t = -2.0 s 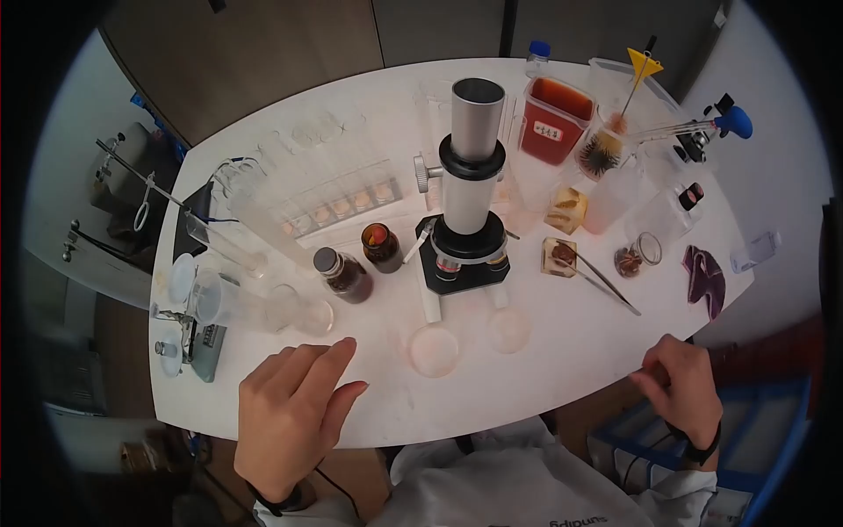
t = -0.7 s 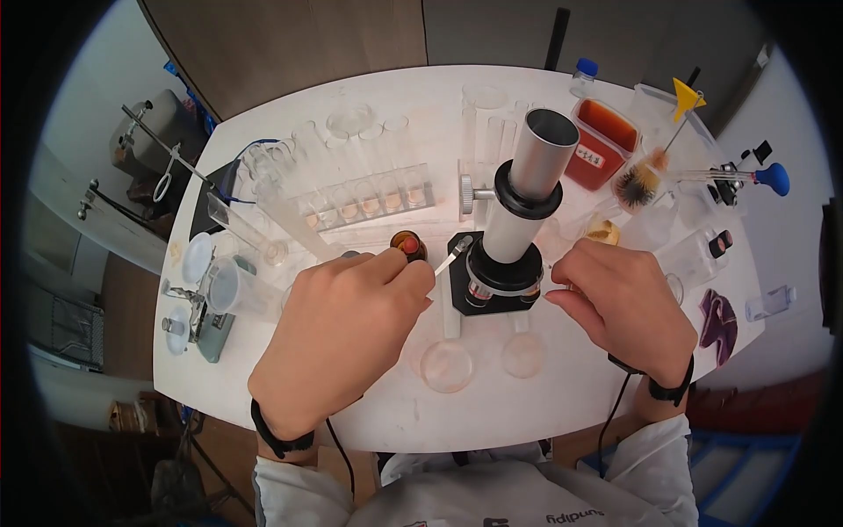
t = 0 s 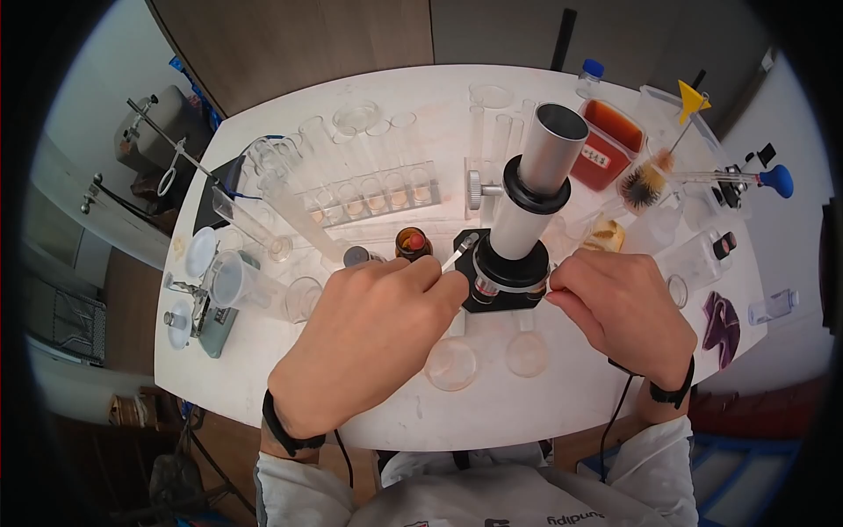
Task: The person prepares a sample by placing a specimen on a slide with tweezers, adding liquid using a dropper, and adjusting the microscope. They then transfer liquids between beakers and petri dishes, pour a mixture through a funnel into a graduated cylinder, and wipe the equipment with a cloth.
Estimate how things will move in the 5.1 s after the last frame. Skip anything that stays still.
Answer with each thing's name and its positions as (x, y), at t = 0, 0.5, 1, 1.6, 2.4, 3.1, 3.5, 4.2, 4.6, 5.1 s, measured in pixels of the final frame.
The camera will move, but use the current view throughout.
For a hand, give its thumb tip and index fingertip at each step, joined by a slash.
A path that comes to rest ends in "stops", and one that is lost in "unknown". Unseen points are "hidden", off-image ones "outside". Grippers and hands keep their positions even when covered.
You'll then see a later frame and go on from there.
small clear glass beaker: (303, 298) (303, 298) (303, 298) (303, 298) (303, 298) (303, 298) (323, 317) (364, 382) (496, 415) (501, 416)
left hand: (443, 312)/(433, 300) (438, 309)/(436, 299) (424, 310)/(435, 296) (419, 311)/(425, 303) (346, 290)/(363, 273) (325, 330)/(310, 268) (321, 324)/(314, 270) (348, 411)/(356, 366) (468, 456)/(493, 427) (506, 434)/(522, 405)
right hand: (553, 302)/(567, 290) (549, 302)/(566, 290) (553, 303)/(565, 285) (553, 306)/(566, 286) (588, 288)/(580, 275) (622, 268)/(612, 246) (627, 281)/(619, 252) (621, 291)/(623, 265) (630, 290)/(622, 263) (637, 277)/(630, 260)

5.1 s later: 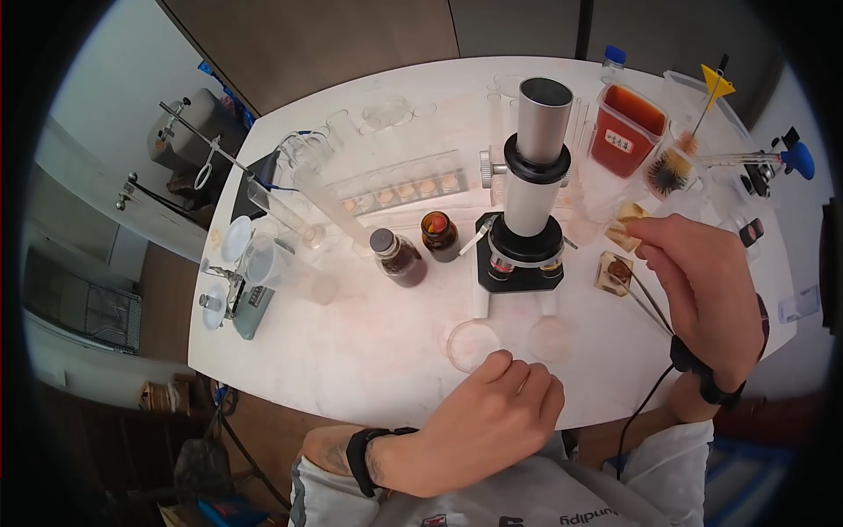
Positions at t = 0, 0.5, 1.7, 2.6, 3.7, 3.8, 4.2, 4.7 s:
reagent bottle with grey cap and dark contents: (398, 258) (398, 258) (378, 290) (362, 282) stops
amber bottle with red dropper: (440, 236) (440, 236) (440, 236) (436, 259) (411, 363) stops
left hand: (519, 416)/(537, 387) (435, 307)/(426, 238) (373, 272)/(371, 231) (438, 268)/(429, 213) (415, 385)/(400, 325) (421, 390)/(391, 320) (372, 373)/(340, 312) (347, 331)/(346, 339)
right hand: (651, 254)/(642, 234) (642, 265)/(641, 238) (641, 277)/(646, 241) (649, 273)/(655, 236) (648, 272)/(650, 233) (649, 270)/(651, 231) (651, 268)/(651, 227) (761, 215)/(770, 236)

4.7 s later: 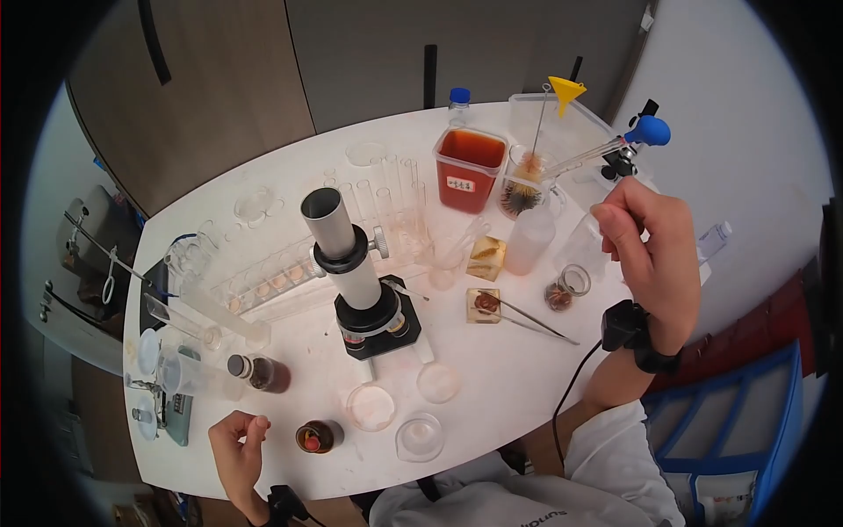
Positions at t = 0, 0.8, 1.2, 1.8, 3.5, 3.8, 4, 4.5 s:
translucent plastic wash bottle: (529, 238) (529, 238) (529, 236) (535, 219) (519, 218) stops
left hand: (259, 419)/(261, 425) (267, 426)/(262, 422) (265, 432)/(258, 424) (271, 434)/(263, 424) unknown
right hand: (589, 212)/(608, 224) (546, 240)/(553, 203) (535, 251)/(546, 216) (528, 221)/(545, 186) (499, 212)/(529, 198) stops

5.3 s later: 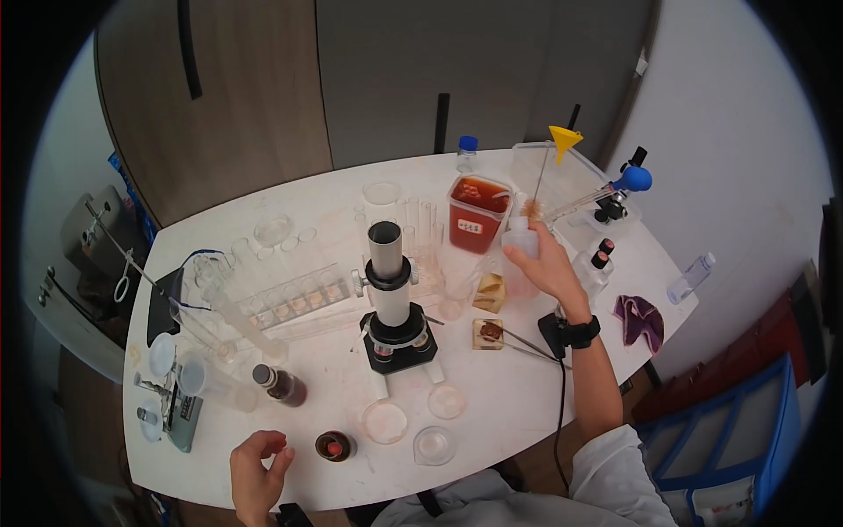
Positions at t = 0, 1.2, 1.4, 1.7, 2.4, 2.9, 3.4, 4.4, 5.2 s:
translucent plastic wash bottle: (520, 256) (537, 443) (534, 443) (529, 443) (527, 448) (526, 449) (523, 453) (517, 464) (530, 441)
right hand: (507, 248)/(526, 226) (550, 481)/(519, 426) (544, 477)/(515, 427) (539, 476)/(514, 427) (532, 479)/(512, 430) (531, 484)/(511, 432) (527, 486)/(511, 437) (521, 492)/(504, 445) (523, 485)/(515, 418)

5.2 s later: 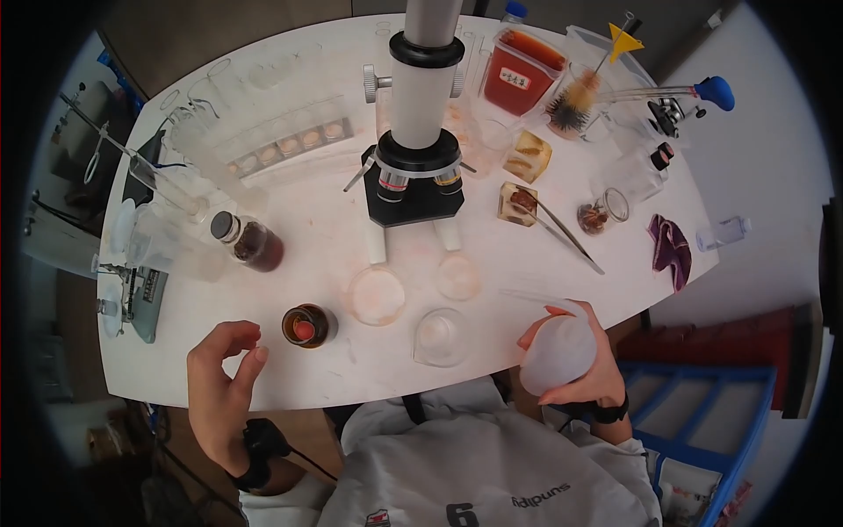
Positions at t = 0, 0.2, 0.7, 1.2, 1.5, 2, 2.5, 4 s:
translucent plastic wash bottle: (557, 353) (553, 375) (538, 374) (535, 372) (535, 375) (646, 281) (606, 135) (602, 133)
right hand: (539, 411)/(543, 318) (533, 423)/(531, 345) (527, 423)/(527, 352) (519, 412)/(527, 356) (521, 415)/(527, 353) (607, 325)/(614, 244) (584, 146)/(612, 112) (710, 92)/(717, 74)

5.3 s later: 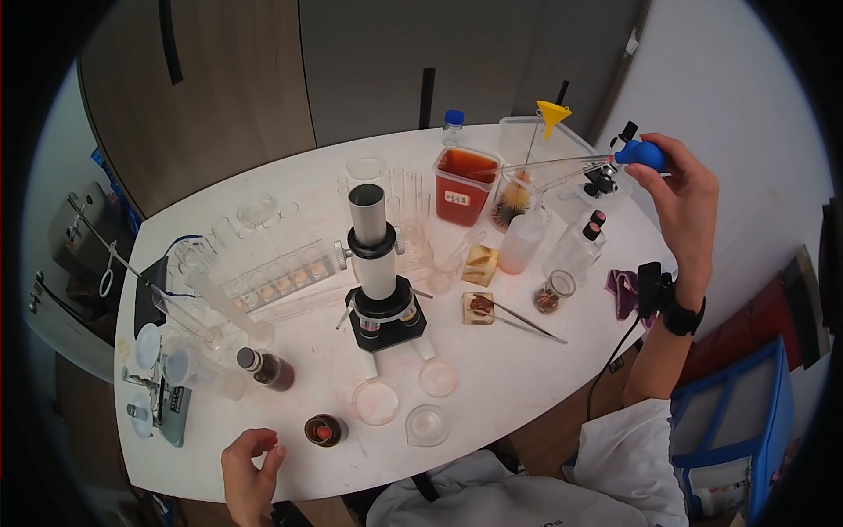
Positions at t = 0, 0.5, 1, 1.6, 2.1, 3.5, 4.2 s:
glass pipette with blue bulb: (572, 162) (568, 173) (570, 177) (570, 176) (570, 179) (593, 176) (579, 202)
right hand: (631, 164)/(642, 141) (628, 171)/(644, 161) (633, 184)/(644, 159) (643, 186)/(643, 152) (644, 191)/(642, 160) (675, 189)/(681, 168) (640, 267)/(656, 261)

